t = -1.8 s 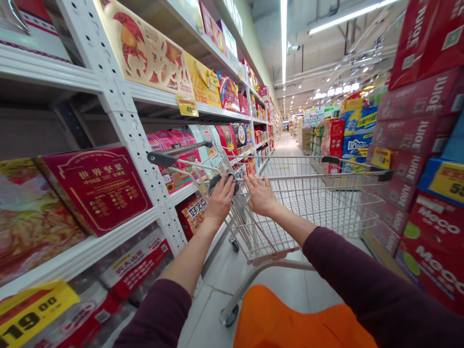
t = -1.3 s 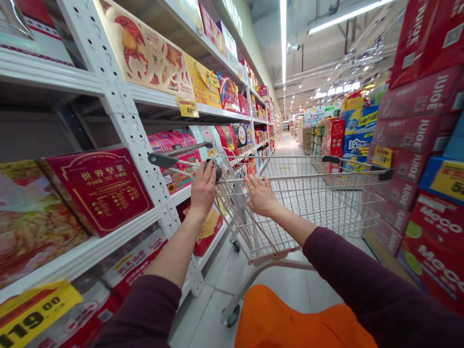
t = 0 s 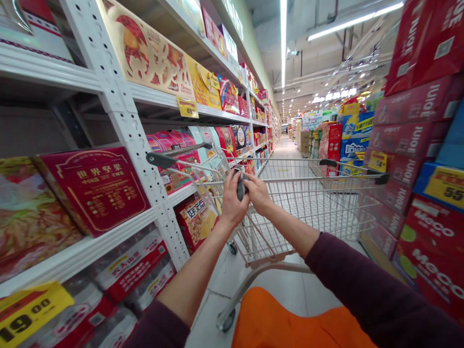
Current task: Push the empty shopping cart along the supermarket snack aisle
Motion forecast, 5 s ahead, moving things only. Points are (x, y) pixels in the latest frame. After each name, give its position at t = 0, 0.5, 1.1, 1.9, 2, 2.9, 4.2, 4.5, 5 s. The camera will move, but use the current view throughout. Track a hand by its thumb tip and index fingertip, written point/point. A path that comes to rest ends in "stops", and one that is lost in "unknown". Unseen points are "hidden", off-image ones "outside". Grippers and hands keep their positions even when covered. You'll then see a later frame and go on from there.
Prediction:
dark grey cloth: (241, 187) (231, 178) (203, 188) (207, 206) (209, 209) (194, 183) (207, 191) (204, 187) (198, 182)
left hand: (246, 189)/(242, 171) (227, 183)/(229, 168) (202, 212)/(197, 191) (202, 228)/(199, 206) (203, 228)/(200, 206) (206, 222)/(194, 206) (212, 219)/(201, 201) (214, 215)/(202, 198) (211, 214)/(199, 198)
right hand: (243, 181)/(235, 173) (231, 189)/(230, 171) (217, 196)/(203, 197) (219, 212)/(207, 213) (219, 213)/(207, 215) (210, 189)/(193, 188) (220, 197)/(206, 197) (217, 192)/(205, 191) (214, 189)/(198, 188)

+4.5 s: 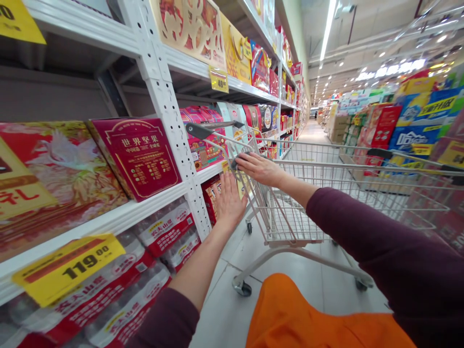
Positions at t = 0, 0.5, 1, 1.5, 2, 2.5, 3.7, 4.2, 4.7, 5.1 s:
dark grey cloth: (235, 163) (230, 158) (247, 186) (242, 174) (229, 156) (240, 171) (266, 153) (289, 153) (328, 160) (337, 168)
left hand: (242, 194)/(231, 175) (240, 192)/(228, 174) (241, 193)/(230, 175) (241, 193)/(229, 175) (240, 188)/(228, 170) (239, 187)/(226, 167) (262, 175)/(261, 150) (265, 169)/(263, 151) (258, 168)/(256, 151) (250, 169)/(245, 151)
right hand: (248, 171)/(235, 168) (246, 167)/(229, 163) (256, 188)/(244, 187) (252, 182)/(241, 180) (243, 164)/(229, 160) (252, 179)/(238, 177) (269, 161)/(261, 153) (291, 164)/(284, 152) (330, 160)/(324, 158) (342, 165)/(336, 162)

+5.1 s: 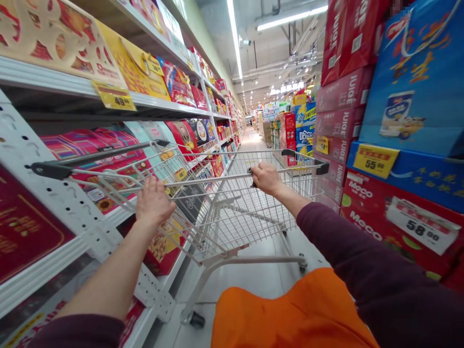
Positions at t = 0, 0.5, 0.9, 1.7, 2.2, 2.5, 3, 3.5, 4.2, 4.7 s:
metal wire shopping cart: (244, 203) (240, 206) (242, 203) (255, 200) (253, 200) stops
dark grey cloth: (253, 177) (300, 178) (311, 177) (335, 173) (284, 183) (261, 185) (289, 183) (252, 187) (241, 187) (262, 184)
left hand: (172, 200)/(161, 181) (187, 198)/(174, 180) (188, 196)/(176, 180) (194, 194)/(184, 177) (197, 193)/(186, 176) (194, 196)/(184, 178) (202, 199)/(190, 176) (207, 198)/(197, 176) (218, 199)/(210, 175) (240, 195)/(235, 173)
right hand: (254, 174)/(251, 172) (301, 173)/(297, 170) (314, 169)/(308, 167) (333, 167)/(330, 166) (286, 175)/(280, 170) (263, 177)/(260, 175) (291, 172)/(290, 173) (253, 176)/(252, 175) (244, 177)/(244, 176) (265, 173)/(263, 173)

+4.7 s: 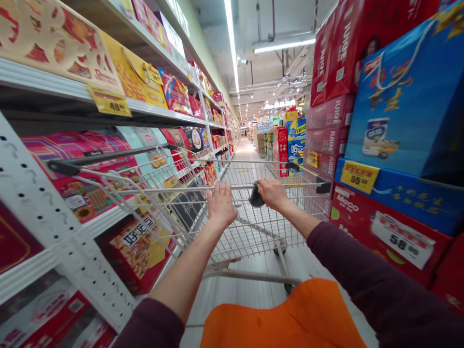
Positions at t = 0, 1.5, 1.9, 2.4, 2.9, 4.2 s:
dark grey cloth: (256, 196) hidden (208, 186) (181, 190) (199, 190) (183, 188)
right hand: (259, 186)/(258, 185) (284, 192)/(283, 180) (286, 193)/(284, 182) (286, 194)/(284, 183) (283, 193)/(281, 181) (261, 193)/(258, 181)

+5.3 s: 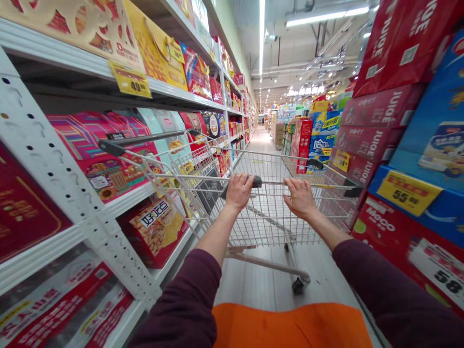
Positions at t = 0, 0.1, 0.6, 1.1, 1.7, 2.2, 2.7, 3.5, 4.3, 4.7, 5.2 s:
dark grey cloth: (250, 183) (243, 181) (244, 183) (256, 182) (273, 182) (259, 184) (268, 177) (295, 189) (331, 191) (310, 189) (337, 190)
left hand: (249, 184)/(254, 178) (240, 184)/(246, 178) (246, 187)/(248, 176) (258, 189)/(258, 177) (268, 181)/(274, 172) (274, 182)/(277, 172) (264, 184)/(265, 172) (266, 192)/(260, 179) (268, 191)/(265, 179) (272, 191)/(268, 178) (278, 194)/(276, 178)
right hand: (285, 194)/(283, 180) (285, 194)/(282, 180) (279, 193)/(280, 179) (280, 192)/(279, 176) (277, 190)/(274, 178) (280, 193)/(274, 187) (266, 186)/(263, 175) (297, 185)/(292, 178) (334, 189)/(328, 181) (313, 188)/(309, 179) (338, 192)/(332, 180)

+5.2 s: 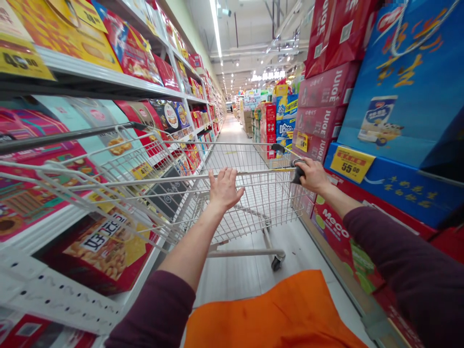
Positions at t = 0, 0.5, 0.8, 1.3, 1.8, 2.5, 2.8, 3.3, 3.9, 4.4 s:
metal wire shopping cart: (233, 193) (233, 194) (231, 194) (229, 195) (228, 196) (226, 196) (225, 198) (222, 198) stops
dark grey cloth: (298, 174) (273, 177) (289, 175) (258, 170) (269, 179) (249, 180) (233, 182) (240, 181) (242, 182) (222, 182)
left hand: (242, 187)/(238, 171) (238, 188)/(235, 171) (229, 187)/(225, 171) (229, 188)/(225, 172) (230, 188)/(226, 171) (217, 191)/(215, 173) (211, 192)/(211, 174) (208, 193)/(206, 175) (194, 194)/(196, 175) (192, 193)/(194, 175)
right hand: (298, 175)/(292, 165) (276, 177)/(271, 167) (290, 175)/(289, 164) (260, 174)/(255, 167) (272, 175)/(268, 164) (253, 177)/(247, 167) (236, 178)/(228, 171) (243, 177)/(237, 168) (242, 178)/(238, 170) (224, 178)/(218, 172)

